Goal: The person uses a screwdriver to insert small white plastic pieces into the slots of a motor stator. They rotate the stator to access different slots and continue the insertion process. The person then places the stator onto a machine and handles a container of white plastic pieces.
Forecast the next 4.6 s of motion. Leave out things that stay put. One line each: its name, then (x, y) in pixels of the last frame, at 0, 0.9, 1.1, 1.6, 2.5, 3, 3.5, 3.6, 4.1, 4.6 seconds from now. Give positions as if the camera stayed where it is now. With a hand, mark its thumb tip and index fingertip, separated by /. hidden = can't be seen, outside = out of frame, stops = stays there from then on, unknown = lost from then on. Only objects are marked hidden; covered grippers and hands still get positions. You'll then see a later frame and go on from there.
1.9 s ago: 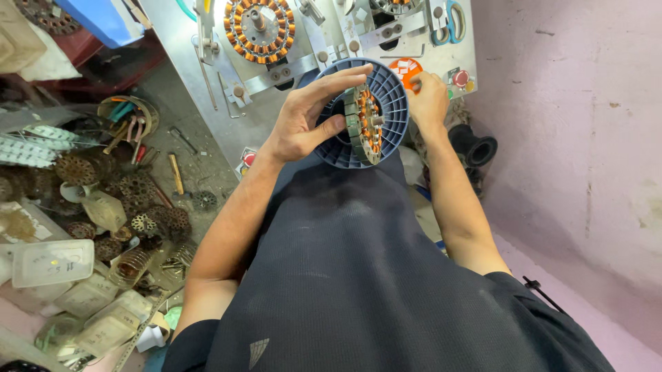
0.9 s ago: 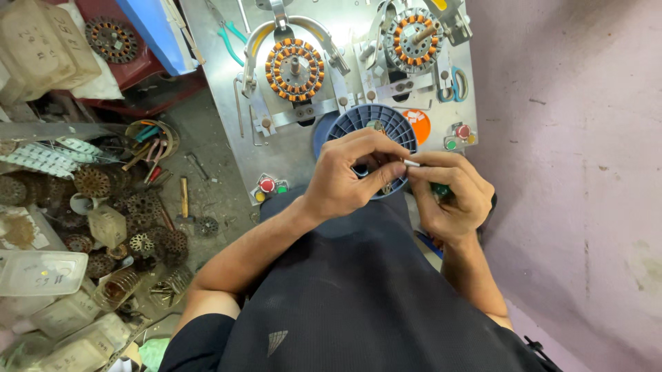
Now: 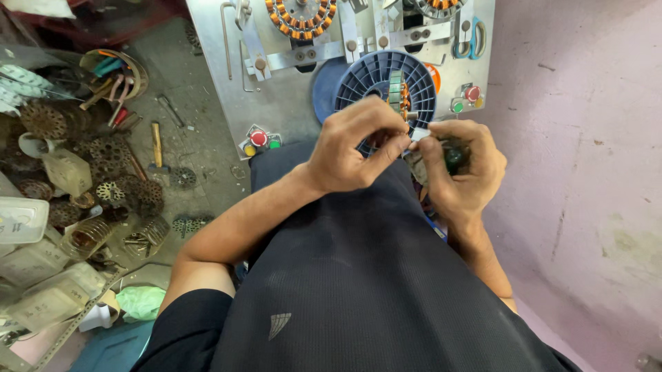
large copper-wound stator with cream face: (398, 98) (398, 123) (398, 124) (407, 127) (412, 113) (433, 103) (431, 95) (431, 99) (412, 86) (440, 92)
green-handled screwdriver: (453, 157) (426, 148) (421, 145) (443, 114) (415, 127) (436, 148) (435, 135) (456, 133) (413, 119) (442, 144)
small white plastic piece: (419, 134) (406, 125) hidden hidden hidden hidden hidden hidden hidden hidden
left hand: (400, 140)/(400, 131) (392, 134)/(406, 108) (392, 128)/(406, 107) (393, 137)/(411, 100) (401, 129)/(400, 103) (395, 129)/(399, 89) (397, 117)/(397, 105) (393, 119)/(393, 109) (374, 113)/(373, 97) (399, 110)/(402, 102)
right hand: (426, 135)/(433, 132) (408, 127)/(414, 123) (409, 129)/(409, 121) (416, 129)/(417, 115) (414, 121)/(419, 105) (430, 132)/(446, 101) (406, 127)/(433, 100) (430, 118)/(450, 101) (385, 130)/(406, 81) (440, 120)/(441, 92)

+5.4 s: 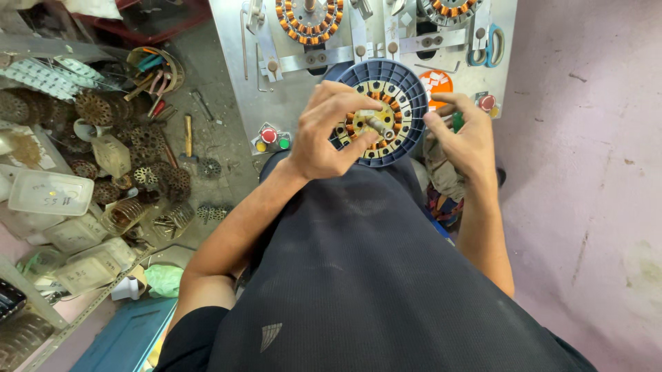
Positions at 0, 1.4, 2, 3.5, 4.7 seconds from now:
large copper-wound stator with cream face: (370, 122) (321, 99) stops
green-handled screwdriver: (456, 121) (480, 56) (459, 60) stops
left hand: (370, 130)/(368, 105) outside outside (485, 98)/(492, 86) (493, 154)/(530, 112)
right hand: (429, 117)/(433, 98) (481, 62)/(478, 43) outside (510, 90)/(503, 82) outside

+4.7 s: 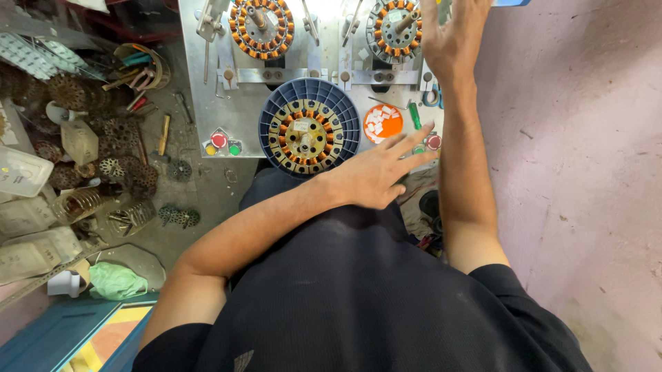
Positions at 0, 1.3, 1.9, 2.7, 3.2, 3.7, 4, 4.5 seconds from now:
small copper-wound stator with grey face: (397, 29) (397, 29) (397, 29) (397, 29) (397, 29) (362, 10) outside (229, 168)
small metal hex key: (386, 102) (400, 74) (391, 47) hidden hidden hidden hidden hidden
left hand: (400, 189)/(430, 156) (388, 59)/(393, 54) (368, 28)/(365, 14) (367, 49)/(363, 41) (367, 143)/(366, 129) (304, 200)/(300, 187) (270, 217)/(270, 208) (174, 229)/(174, 219)
right hand: (436, 11)/outside (399, 91)/(399, 86) (388, 47)/(383, 57) (393, 69)/(394, 67) (387, 58)/(396, 42) outside/(360, 2) outside (181, 192)/(194, 211)

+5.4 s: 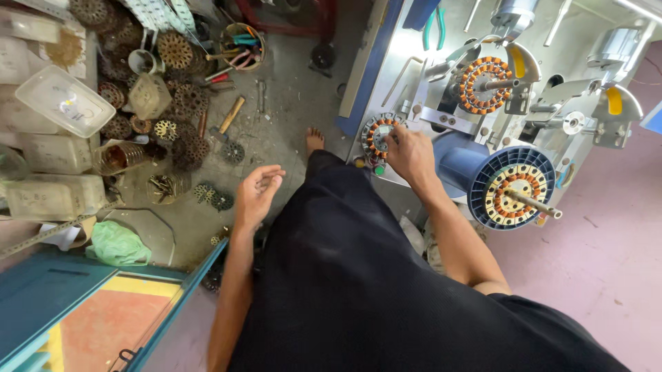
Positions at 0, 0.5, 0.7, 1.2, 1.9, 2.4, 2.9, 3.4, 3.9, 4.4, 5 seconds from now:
small copper-wound stator with grey face: (383, 136) (380, 152) stops
left hand: (278, 177)/(278, 167) (227, 216)/(225, 214) (210, 264)/(215, 264) (229, 280)/(229, 276) (225, 257)/(227, 255) (245, 219)/(242, 215) (279, 193)/(280, 186) (361, 230)/(352, 227) (421, 250)/(402, 236) (477, 66)/(459, 46) (501, 29)/(493, 34)
right hand: (385, 138)/(391, 139) (386, 141)/(398, 124) (374, 136)/(380, 115) (316, 175)/(314, 153) (342, 187)/(340, 167) (348, 209)/(345, 189) (366, 247)/(370, 233) (424, 280)/(426, 266) (487, 282)/(483, 276) (511, 258)/(503, 247) (536, 248)/(537, 236)

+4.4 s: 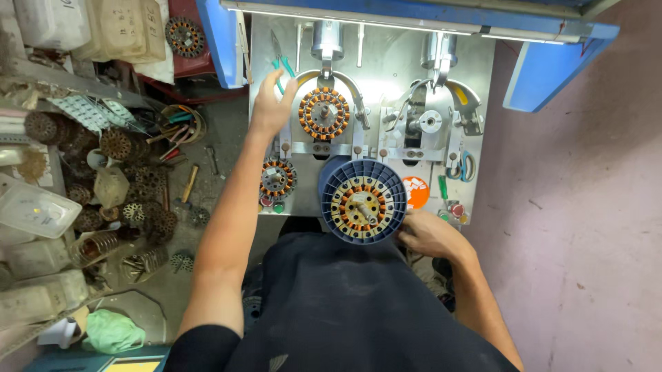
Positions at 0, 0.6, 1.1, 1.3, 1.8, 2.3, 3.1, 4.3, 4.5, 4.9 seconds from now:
left hand: (294, 79)/(281, 68) (304, 44)/(307, 49) (296, 115)/(299, 92) (290, 115)/(291, 93) (315, 192)/(330, 176) (332, 222)/(335, 216) (330, 190)/(329, 188) (308, 194)/(310, 190) (275, 197)/(276, 193) (250, 209)/(252, 205)
right hand: (398, 236)/(393, 227) (391, 218)/(392, 207) (304, 60)/(308, 53) (303, 96)/(307, 94) (331, 144)/(321, 131) (363, 218)/(350, 216) (354, 177)/(343, 180) (305, 113)/(308, 111) (312, 98)/(313, 99) (339, 118)/(342, 126)

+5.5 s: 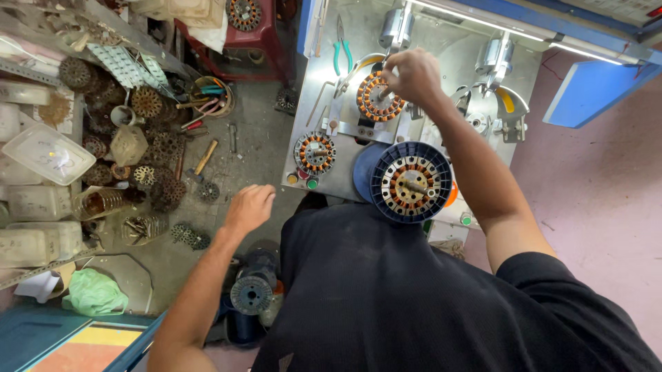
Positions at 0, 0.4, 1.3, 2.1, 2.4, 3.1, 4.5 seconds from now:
left hand: (269, 196)/(268, 195) (264, 234)/(263, 231) (280, 217)/(278, 214) (203, 286)/(186, 282) outside outside (178, 210)/(180, 215)
right hand: (390, 79)/(392, 84) (393, 79)/(392, 90) (398, 78)/(397, 83) (488, 143)/(489, 146) (432, 179)/(431, 200) (188, 223)/(188, 215) (175, 167)/(183, 153)

